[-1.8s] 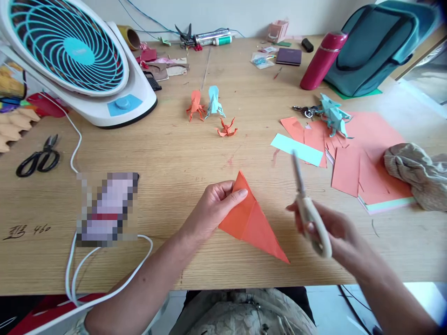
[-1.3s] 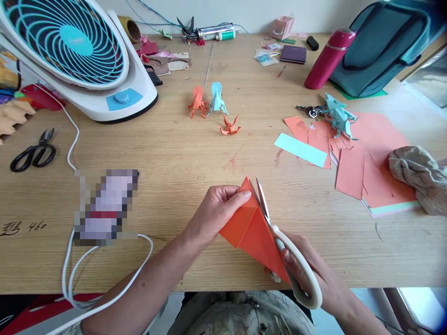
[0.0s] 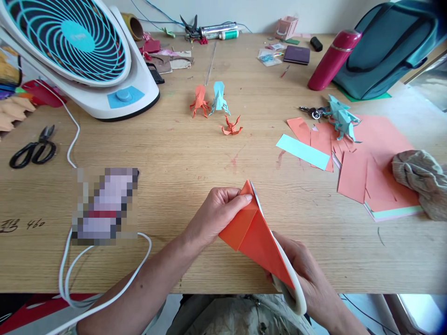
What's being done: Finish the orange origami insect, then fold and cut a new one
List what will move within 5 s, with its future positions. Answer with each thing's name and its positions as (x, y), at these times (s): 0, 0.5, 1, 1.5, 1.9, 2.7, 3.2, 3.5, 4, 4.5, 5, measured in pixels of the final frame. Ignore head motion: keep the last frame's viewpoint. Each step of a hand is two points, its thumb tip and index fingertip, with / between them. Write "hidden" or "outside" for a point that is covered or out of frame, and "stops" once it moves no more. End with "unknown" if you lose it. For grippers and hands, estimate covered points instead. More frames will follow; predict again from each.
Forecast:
folded orange paper triangle: (254, 235) (255, 237) (255, 236) (256, 237) (255, 241) (252, 224) (248, 210) (251, 203) (255, 209) (252, 218) (258, 198)
white-handled scissors: (277, 245) (277, 244) (277, 244) (275, 242) (274, 238) (332, 187) (346, 189) stops
left hand: (255, 197)/(245, 215) (256, 198)/(243, 218) (256, 198)/(244, 219) (257, 200)/(248, 221) (259, 201)/(250, 223) (252, 192)/(231, 209) (246, 189)/(231, 206) (255, 193)/(242, 205) (261, 201)/(249, 209) (248, 184)/(238, 193) (260, 200)/(251, 202)
right hand: (258, 260)/(271, 273) (258, 258)/(270, 267) (258, 260)/(261, 263) (256, 259)/(255, 260) (256, 252)/(253, 254) (326, 198)/(332, 198) (256, 220)/(258, 216) (243, 212)/(250, 214) (251, 216)/(263, 222) (251, 226)/(268, 227) (250, 205)/(257, 209)

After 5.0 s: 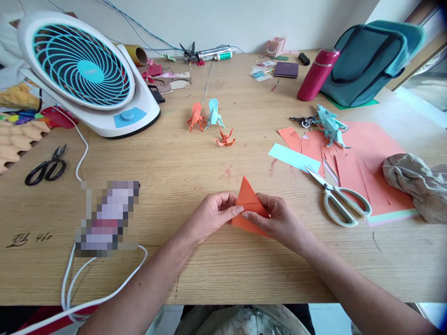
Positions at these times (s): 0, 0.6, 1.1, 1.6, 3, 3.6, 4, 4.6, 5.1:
folded orange paper triangle: (249, 207) (253, 214) (253, 200) (252, 203) (242, 201) (238, 204) (237, 204) (256, 214) (268, 195)
left hand: (249, 209)/(243, 211) (248, 211)/(239, 215) (245, 201)/(239, 205) (239, 200)/(230, 210) (222, 184)/(228, 190) (235, 192)/(229, 209) (238, 201)/(240, 200) (255, 208)/(254, 207) (238, 194)/(228, 202)
right hand: (241, 213)/(249, 217) (263, 189)/(267, 198) (251, 201)/(260, 211) (255, 192)/(262, 210) (255, 206)/(245, 207) (250, 202)/(248, 214) (250, 201)/(252, 213) (261, 201)/(262, 208) (274, 188)/(282, 199)

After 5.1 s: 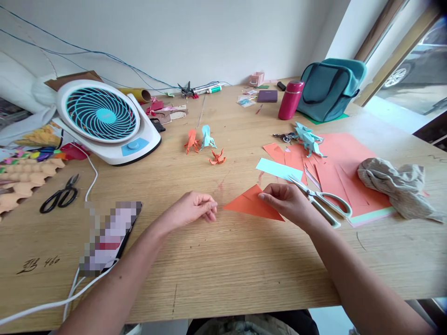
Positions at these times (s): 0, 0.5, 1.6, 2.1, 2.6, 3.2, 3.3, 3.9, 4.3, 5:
folded orange paper triangle: (253, 204) (243, 208) (250, 226) (249, 226) (250, 225) (250, 225) (250, 224) (249, 221) (248, 222) (250, 230)
white-handled scissors: (320, 199) (311, 195) (293, 247) (290, 249) (288, 245) (290, 246) (289, 245) (291, 246) (289, 244) (287, 244)
left hand: (226, 205)/(219, 213) (243, 201)/(242, 205) (248, 215)/(247, 221) (246, 213)/(243, 222) (244, 213)/(246, 221) (242, 213)/(239, 223) (243, 213)/(240, 223) (243, 211)/(235, 220) (241, 213)/(241, 221) (244, 218)/(247, 225)
right hand: (256, 197)/(266, 207) (304, 198)/(304, 197) (280, 260)/(292, 259) (280, 262)/(290, 263) (282, 257)/(296, 262) (283, 256)/(300, 262) (284, 255)/(300, 262) (283, 256)/(299, 262) (281, 257)/(299, 261) (278, 253)/(294, 260)

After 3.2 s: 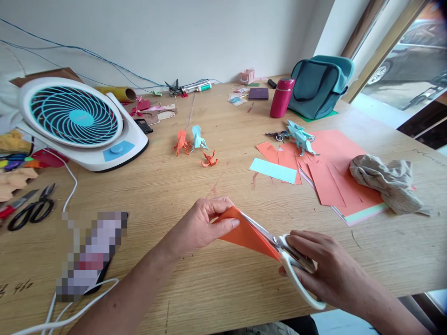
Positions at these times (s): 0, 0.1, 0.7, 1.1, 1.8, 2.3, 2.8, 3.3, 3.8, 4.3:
folded orange paper triangle: (246, 234) (245, 233) (244, 230) (243, 231) (246, 240) (246, 241) (248, 243) (248, 243) (247, 238) (224, 233)
white-handled scissors: (288, 253) (287, 251) (289, 253) (287, 252) (285, 252) (283, 250) (279, 245) (279, 245) (285, 234) (316, 203)
left hand: (237, 222)/(234, 233) (237, 222)/(234, 233) (237, 219)/(229, 229) (236, 222)/(235, 231) (239, 227)/(242, 234) (241, 228)/(243, 235) (242, 228)/(246, 234) (243, 229)/(242, 237) (242, 226)/(234, 236) (223, 225)/(222, 209)
right hand: (282, 264)/(298, 269) (282, 263)/(298, 269) (281, 264)/(297, 269) (279, 266)/(297, 268) (276, 262)/(292, 268) (277, 261)/(290, 265) (277, 256)/(287, 261) (278, 256)/(292, 262) (281, 240)/(293, 247) (320, 213)/(322, 208)

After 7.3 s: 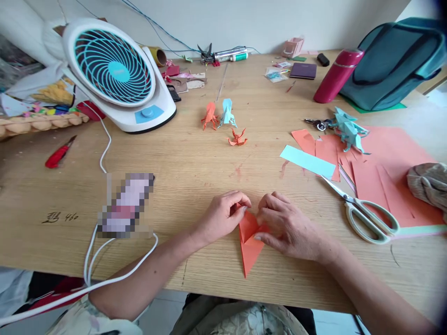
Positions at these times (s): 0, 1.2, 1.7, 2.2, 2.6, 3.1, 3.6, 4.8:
folded orange paper triangle: (250, 241) (261, 243) (266, 241) (263, 231) (262, 229) (259, 235) (267, 232) (264, 234)
left hand: (243, 207)/(249, 211) (259, 246)/(259, 231) (260, 236)/(258, 230) (259, 234)/(258, 216) (243, 217)/(240, 220) (240, 218)/(251, 227) (246, 221)/(250, 225) (262, 227)/(263, 225)
right hand: (254, 235)/(261, 230) (272, 235)/(272, 238) (280, 235)/(265, 238) (276, 224)/(270, 232) (279, 228)/(266, 230) (280, 234)/(276, 241) (280, 233)/(279, 235) (276, 227)/(273, 228)

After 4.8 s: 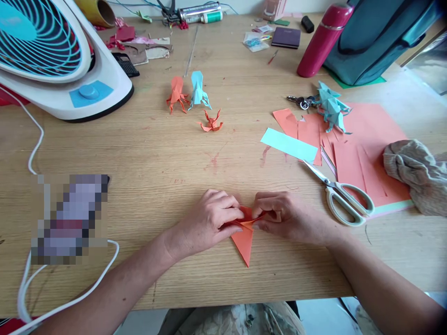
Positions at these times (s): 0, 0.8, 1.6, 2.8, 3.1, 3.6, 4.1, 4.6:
folded orange paper triangle: (244, 234) (244, 229) (243, 226) stops
left hand: (242, 226)/(243, 223) (237, 213)/(238, 210) (219, 209)/(217, 210) (215, 205)/(211, 209) stops
right hand: (256, 225)/(254, 226) (257, 214)/(262, 219) (248, 215)/(261, 223) (251, 207)/(258, 217) stops

